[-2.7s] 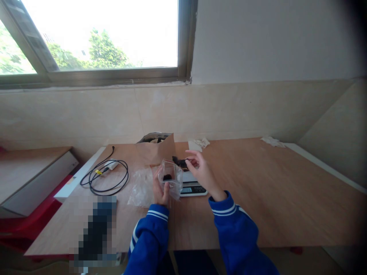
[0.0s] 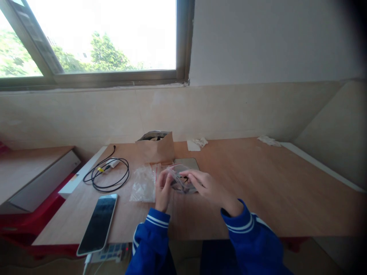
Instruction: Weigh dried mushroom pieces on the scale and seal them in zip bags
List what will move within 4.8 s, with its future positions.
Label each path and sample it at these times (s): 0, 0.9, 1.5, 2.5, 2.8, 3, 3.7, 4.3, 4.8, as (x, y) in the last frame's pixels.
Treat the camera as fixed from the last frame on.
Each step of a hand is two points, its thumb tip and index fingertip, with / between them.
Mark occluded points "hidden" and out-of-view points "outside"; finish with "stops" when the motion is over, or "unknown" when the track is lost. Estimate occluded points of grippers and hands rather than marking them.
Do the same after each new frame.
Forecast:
clear zip bag with red seal: (182, 180) (178, 182) (185, 184) (189, 191) stops
left hand: (171, 175)/(173, 170) (162, 175)/(165, 171) (165, 181)/(168, 178) (170, 177)/(173, 179) (172, 178)/(175, 182) (175, 181)/(175, 181) stops
right hand: (190, 177)/(180, 177) (186, 176)/(183, 169) (204, 172)/(195, 172) (211, 177)/(204, 180) (208, 180)/(201, 181) (210, 183)/(202, 181) (210, 182)/(207, 181) (210, 182)/(208, 182) (206, 182)/(204, 182)

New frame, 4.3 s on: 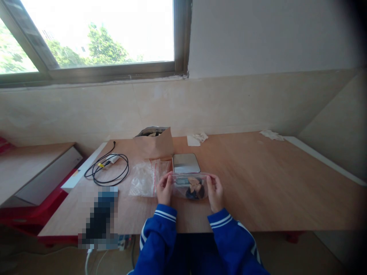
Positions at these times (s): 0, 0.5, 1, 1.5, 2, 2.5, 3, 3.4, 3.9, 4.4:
left hand: (172, 176)/(172, 174) (172, 177)/(172, 175) (175, 178)/(174, 179) (176, 178)/(176, 179) (178, 179)/(178, 179) (178, 179)/(178, 179) (178, 179)/(177, 180) (180, 180)/(180, 180) stops
right hand: (208, 177)/(206, 177) (204, 177)/(202, 176) (206, 178)/(203, 176) (207, 177)/(205, 177) (203, 178)/(199, 177) (202, 179)/(198, 178) (202, 179)/(199, 177) (203, 179)/(201, 179) (199, 181)/(198, 180) (200, 180)/(199, 180)

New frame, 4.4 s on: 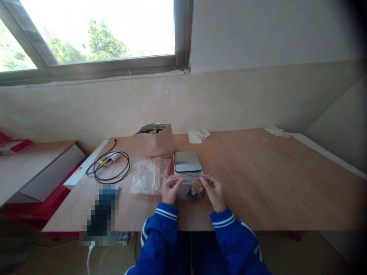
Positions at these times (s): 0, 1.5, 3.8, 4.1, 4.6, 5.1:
clear zip bag with red seal: (191, 188) (190, 189) (206, 179) (226, 170) (229, 164) (229, 153)
left hand: (183, 179)/(182, 179) (189, 182)/(187, 183) (171, 169)/(184, 174) (145, 158)/(147, 155) (150, 154)/(136, 145) (150, 158)/(145, 154)
right hand: (201, 178)/(200, 178) (194, 183)/(193, 182) (225, 160)/(216, 170) (235, 151)/(235, 159) (223, 166)/(229, 159) (187, 150)/(182, 138)

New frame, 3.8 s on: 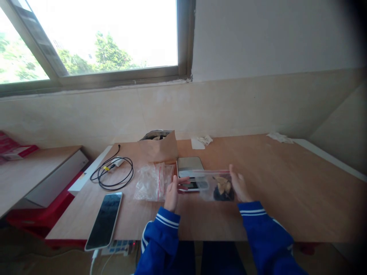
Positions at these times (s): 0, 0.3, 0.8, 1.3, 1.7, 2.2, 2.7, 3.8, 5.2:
clear zip bag with red seal: (211, 186) (231, 176) (234, 171) (233, 160) stops
brown paper mushroom pouch: (159, 146) (159, 146) (159, 146) (159, 152) (161, 160) (162, 160) (163, 159) (161, 158) (160, 152)
brown and cream dried mushroom piece: hidden hidden hidden hidden hidden hidden hidden (165, 154) (185, 162)
pale oval dried mushroom slice: hidden hidden hidden hidden hidden hidden hidden (171, 155) (197, 166)
left hand: (175, 176)/(188, 181) (150, 164)/(151, 162) (154, 160)/(140, 151) (153, 164)/(149, 160) (153, 165)/(152, 161) (152, 166)/(153, 160) (151, 166)/(152, 160) (149, 167)/(151, 161) (152, 165)/(149, 161)
right hand: (229, 167)/(220, 177) (239, 157)/(240, 165) (227, 172)/(233, 166) (191, 157)/(186, 144) (170, 168)/(165, 166) (163, 166)/(158, 162) (165, 167)/(158, 164) (176, 157)/(171, 150) (203, 168)/(197, 161)

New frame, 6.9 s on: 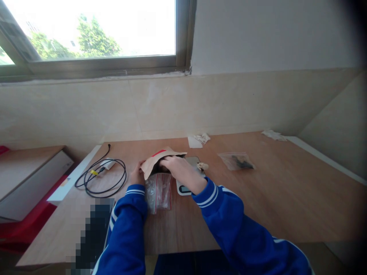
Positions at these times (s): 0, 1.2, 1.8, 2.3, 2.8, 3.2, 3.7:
brown paper mushroom pouch: hidden (159, 161) (158, 160) (155, 151) stops
pale oval dried mushroom slice: (202, 166) (202, 166) hidden hidden (201, 166) (194, 164) hidden
cream dried mushroom slice with dark edge: hidden hidden (164, 160) (187, 172) stops
right hand: (166, 166)/(159, 167) (167, 167)/(162, 165) (170, 161)/(165, 158) (186, 173)/(183, 173) (200, 168)/(198, 160) (194, 164)/(191, 159) (179, 156)/(168, 152)

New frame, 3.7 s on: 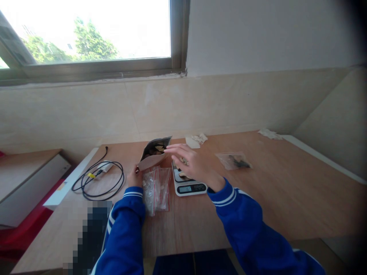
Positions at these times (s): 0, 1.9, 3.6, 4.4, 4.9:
brown paper mushroom pouch: (154, 155) (156, 161) stops
black-capped dried mushroom piece: hidden hidden hidden (167, 161) (180, 149)
right hand: (175, 157)/(164, 153) (164, 167)/(153, 172) (150, 169)/(148, 165) (167, 168)/(166, 168) (182, 154)/(186, 154)

